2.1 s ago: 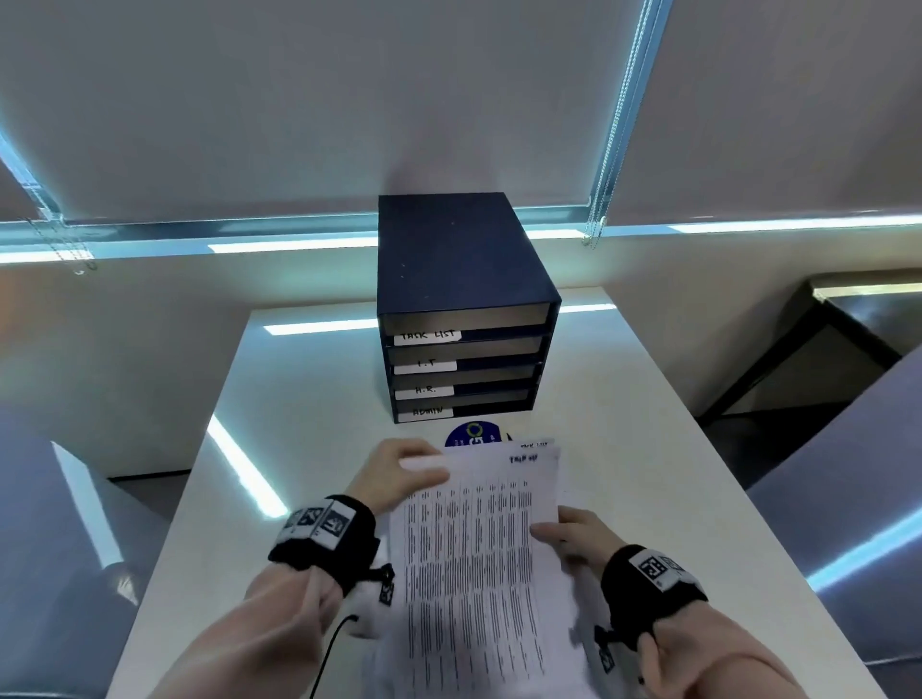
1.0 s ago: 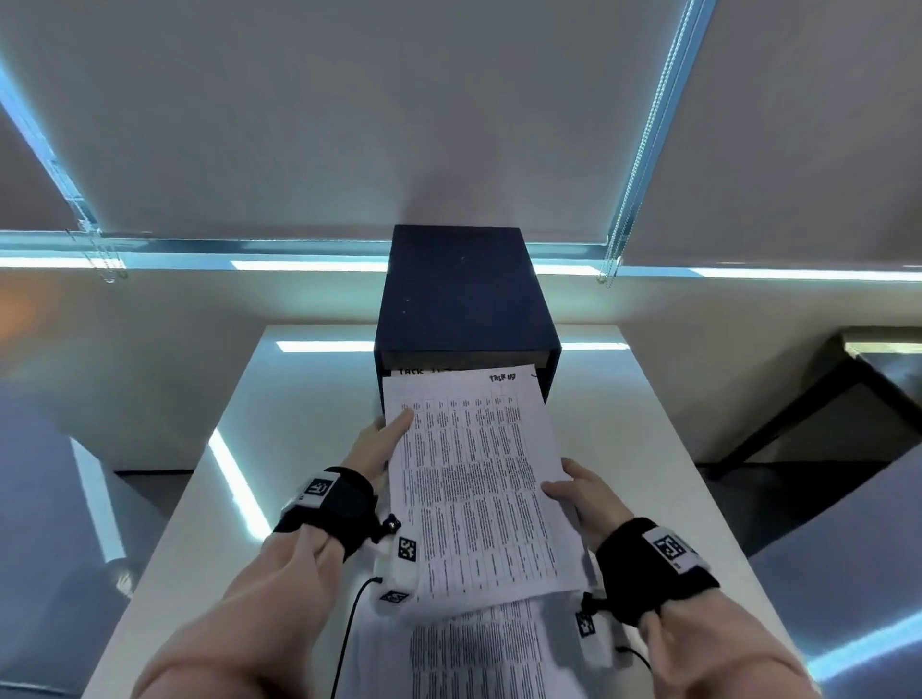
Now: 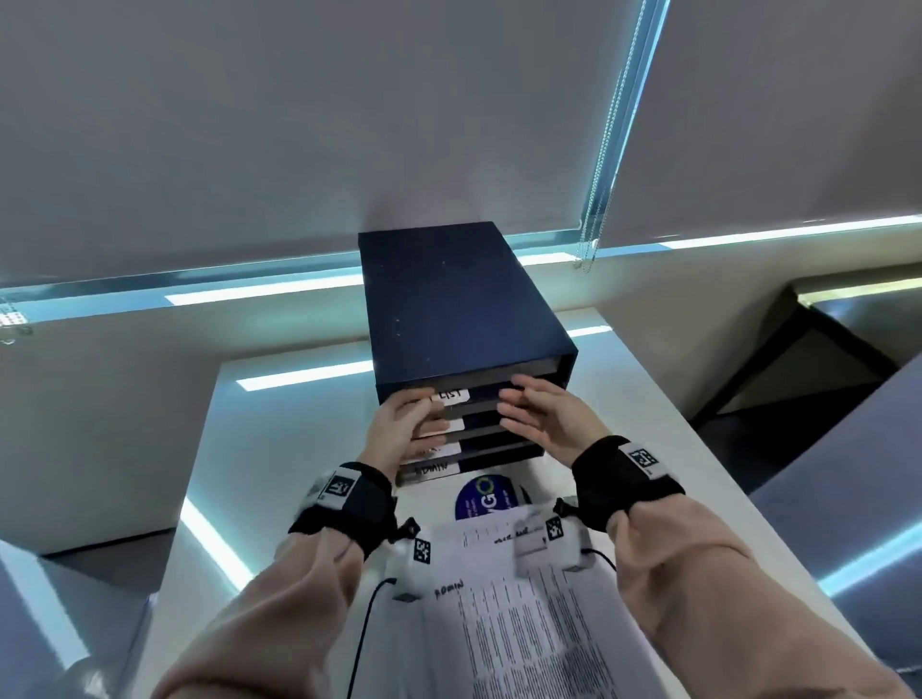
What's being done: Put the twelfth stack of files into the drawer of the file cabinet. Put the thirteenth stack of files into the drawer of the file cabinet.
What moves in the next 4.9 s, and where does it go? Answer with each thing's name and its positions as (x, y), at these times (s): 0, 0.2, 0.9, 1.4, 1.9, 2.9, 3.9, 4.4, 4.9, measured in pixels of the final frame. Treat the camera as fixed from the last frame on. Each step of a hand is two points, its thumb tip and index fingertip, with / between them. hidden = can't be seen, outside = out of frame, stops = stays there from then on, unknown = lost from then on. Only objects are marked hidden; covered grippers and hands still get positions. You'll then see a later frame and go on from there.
printed sheet marked Admin: (521, 641) (521, 641) (545, 691) (523, 574) (530, 596) (483, 492) hidden hidden hidden
printed sheet marked H.R.: (512, 558) (512, 558) (512, 558) (512, 558) (512, 558) (512, 558) (530, 657) (533, 686) (547, 624)
left hand: (430, 400)/(434, 396) (438, 508)/(433, 513) (467, 608)/(465, 609) (405, 487)/(431, 487) (414, 497)/(442, 498) (428, 523)/(429, 507) (481, 625)/(448, 580) (456, 605)/(429, 569) (448, 551)/(431, 555)
right hand: (526, 393)/(514, 383) (556, 521)/(551, 524) (587, 610)/(599, 586) (584, 596)/(570, 568) (601, 622)/(581, 593) (523, 489)/(524, 479) (579, 563)/(572, 560) (592, 609)/(611, 614) (624, 557)/(611, 555)

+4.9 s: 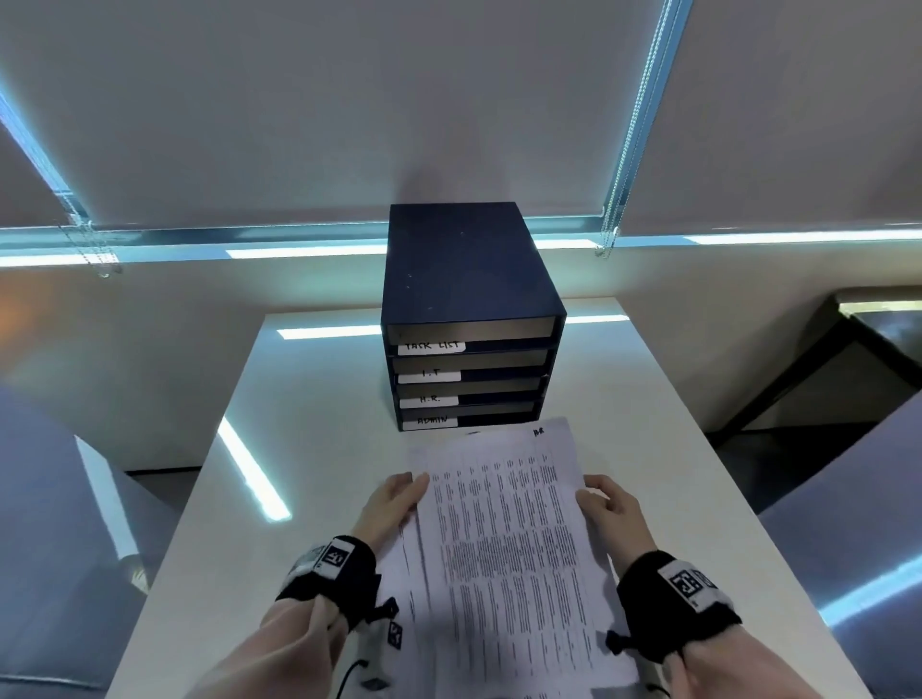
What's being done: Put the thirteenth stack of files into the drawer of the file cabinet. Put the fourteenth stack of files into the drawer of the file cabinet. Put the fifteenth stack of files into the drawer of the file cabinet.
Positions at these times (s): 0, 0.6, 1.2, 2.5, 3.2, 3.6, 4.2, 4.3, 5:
printed sheet marked H.R.: (507, 548) (485, 528) (477, 434) hidden hidden hidden hidden hidden hidden
printed sheet marked I.T.: hidden hidden (505, 589) (501, 591) (498, 566) (494, 553) (489, 465) (485, 440) hidden
left hand: (427, 472)/(417, 481) (412, 468)/(425, 462) (419, 431)/(421, 438) (439, 570)/(420, 522) (413, 478)/(419, 487) (403, 460)/(423, 463) (421, 397)/(430, 403) (421, 406)/(433, 408) (425, 369)/(424, 368)
right hand: (581, 495)/(571, 494) (557, 482)/(546, 477) (533, 442)/(533, 431) (544, 532)/(548, 525) (566, 503)/(565, 508) (562, 495)/(555, 491) (549, 476)/(550, 455) (541, 443)/(540, 423) (517, 365)/(520, 358)

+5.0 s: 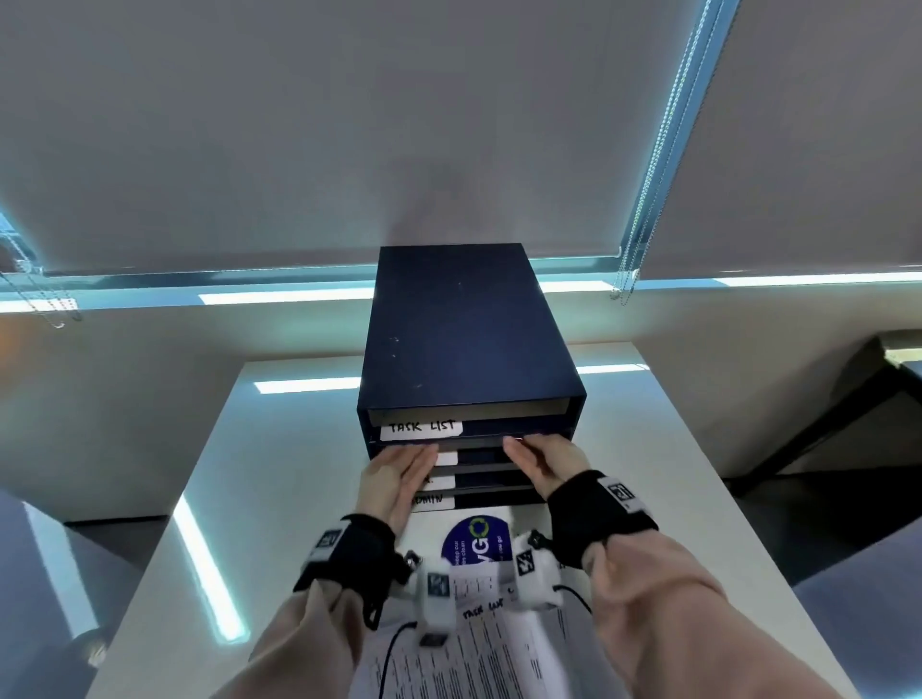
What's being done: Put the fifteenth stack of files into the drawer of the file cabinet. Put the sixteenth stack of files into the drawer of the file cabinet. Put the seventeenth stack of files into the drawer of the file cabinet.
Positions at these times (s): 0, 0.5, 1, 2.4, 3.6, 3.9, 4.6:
printed sheet marked Task List: (468, 660) (468, 660) outside (475, 695) hidden hidden hidden
left hand: (413, 455)/(413, 449) (442, 599)/(425, 590) (372, 660)/(365, 636) (360, 556)/(371, 537) (429, 428)/(429, 415) (412, 456)/(420, 457) (421, 656)/(413, 655)
right hand: (525, 445)/(528, 437) (540, 561)/(528, 560) outside outside/(588, 696) (518, 421)/(520, 407) (518, 463)/(499, 457) outside

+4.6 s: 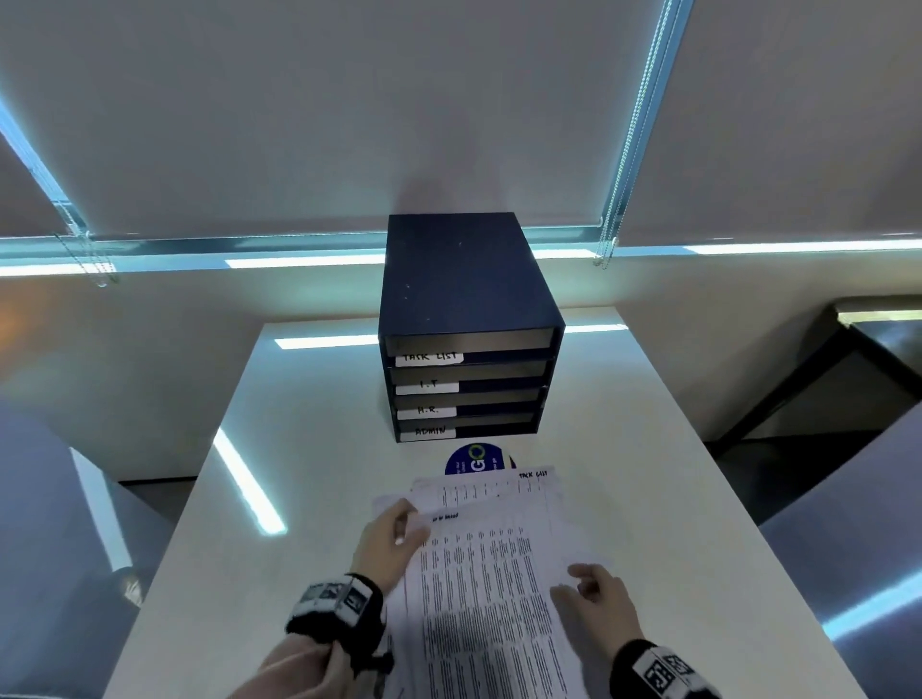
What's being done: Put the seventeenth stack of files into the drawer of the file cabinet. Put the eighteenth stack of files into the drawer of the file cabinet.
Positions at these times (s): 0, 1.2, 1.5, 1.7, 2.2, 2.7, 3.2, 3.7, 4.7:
printed sheet marked Admin: (483, 613) (485, 511) (480, 474) (494, 472) (465, 426) hidden hidden hidden hidden
printed sheet marked H.R.: hidden (494, 620) (494, 620) (494, 620) (494, 620) (494, 620) (494, 620) (494, 610) (483, 523)
left hand: (432, 526)/(426, 525) (415, 460)/(413, 466) (422, 485)/(430, 488) (433, 488)/(447, 491) (418, 449)/(419, 449) (413, 430)/(418, 429) (423, 573)/(404, 544) (404, 538)/(390, 537) (399, 441)/(414, 455)
right hand: (557, 593)/(565, 580) (555, 543)/(543, 530) (558, 494)/(542, 484) (573, 483)/(559, 474) (508, 440)/(515, 434) (506, 429)/(500, 419) (552, 593)/(552, 579) (554, 576)/(563, 574) (557, 556)/(549, 534)

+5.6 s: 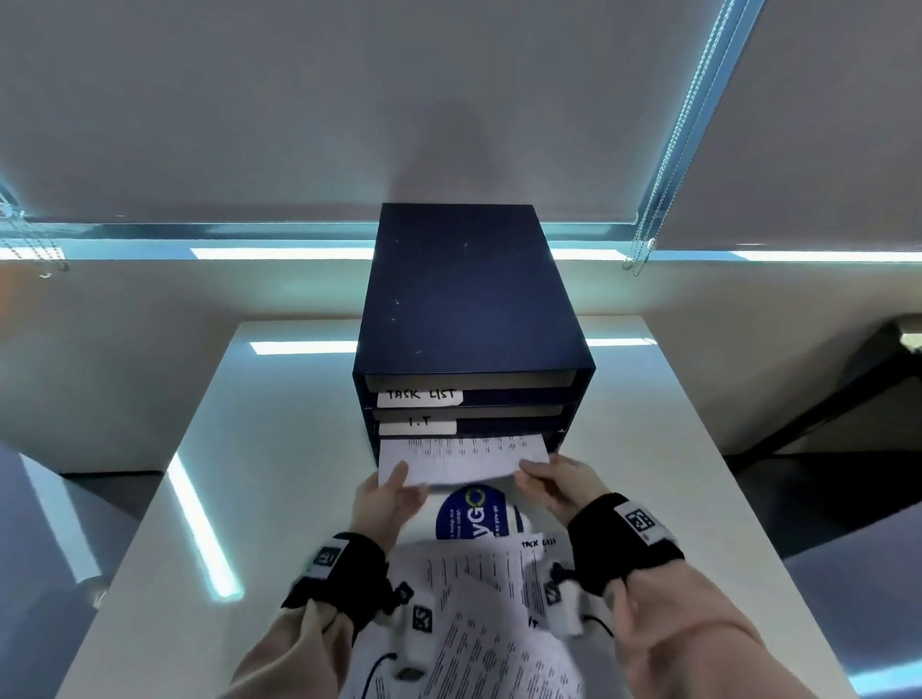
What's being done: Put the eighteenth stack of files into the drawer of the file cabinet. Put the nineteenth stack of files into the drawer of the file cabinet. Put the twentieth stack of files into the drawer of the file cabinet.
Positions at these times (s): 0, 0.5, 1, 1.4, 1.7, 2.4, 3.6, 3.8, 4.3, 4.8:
printed sheet marked I.T.: (497, 649) (497, 649) outside outside outside (479, 615) hidden hidden hidden hidden
printed sheet marked Task List: (497, 559) (497, 559) (497, 559) (497, 559) (497, 559) (497, 559) (497, 559) (497, 559) (492, 672) (478, 675)
left hand: (406, 467)/(402, 472) (453, 534)/(443, 539) (487, 639)/(457, 604) (378, 576)/(354, 556) (352, 573)/(368, 559) (382, 481)/(393, 481) (444, 498)/(433, 498) (431, 585)/(428, 553) (425, 552)/(428, 543) (368, 520)/(392, 497)
right hand: (520, 472)/(528, 466) (524, 477)/(507, 465) (550, 663)/(533, 656) (548, 658)/(581, 666) (550, 652)/(557, 649) (574, 617)/(560, 584) (519, 474)/(504, 470) (573, 568)/(564, 546) (550, 621)/(559, 588) (560, 661)/(543, 630)

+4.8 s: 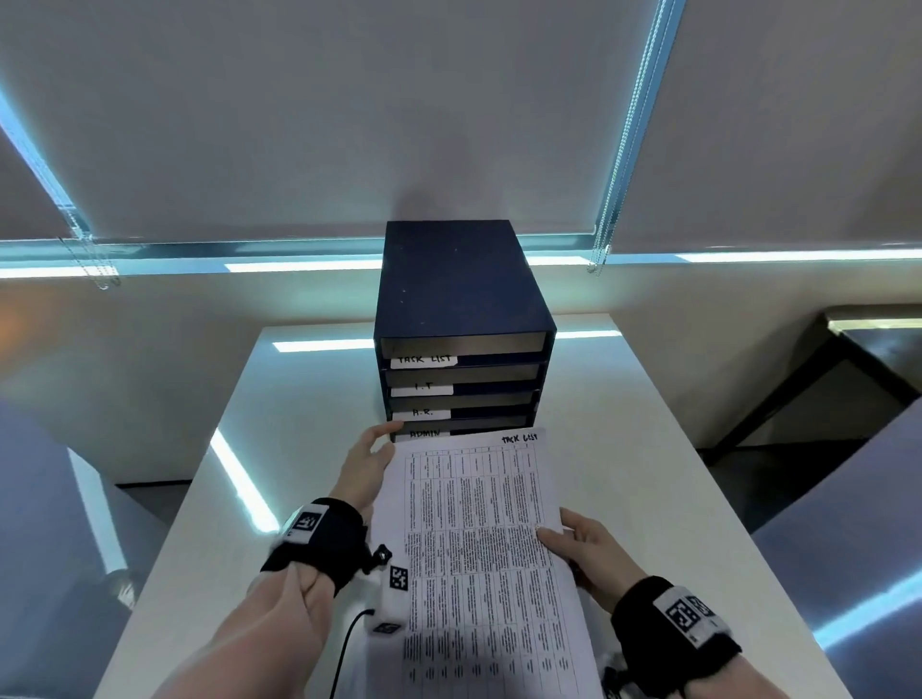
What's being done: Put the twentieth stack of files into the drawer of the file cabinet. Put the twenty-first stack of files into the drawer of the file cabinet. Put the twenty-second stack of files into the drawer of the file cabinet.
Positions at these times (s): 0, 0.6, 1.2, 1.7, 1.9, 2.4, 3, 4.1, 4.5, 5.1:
printed sheet marked Task List: (475, 551) (482, 470) (491, 394) (466, 349) hidden hidden hidden hidden hidden hidden
printed sheet marked Admin: hidden (498, 566) (498, 566) (498, 566) (498, 566) (498, 566) (480, 588) (466, 530) (475, 483) (458, 430)
left hand: (389, 445)/(407, 425) (414, 401)/(402, 399) (444, 406)/(456, 402) (424, 358)/(426, 356) (425, 347)/(431, 341) (452, 548)/(450, 519) (418, 471)/(424, 478) (402, 462)/(392, 469) (414, 481)/(420, 485) (419, 438)/(426, 443)
right hand: (536, 536)/(524, 520) (542, 481)/(536, 465) (547, 378)/(541, 370) (513, 360)/(511, 355) (495, 343)/(492, 327) (546, 549)/(538, 526) (546, 481)/(556, 471) (537, 594)/(516, 564) (550, 523)/(529, 508) (505, 447)/(510, 439)

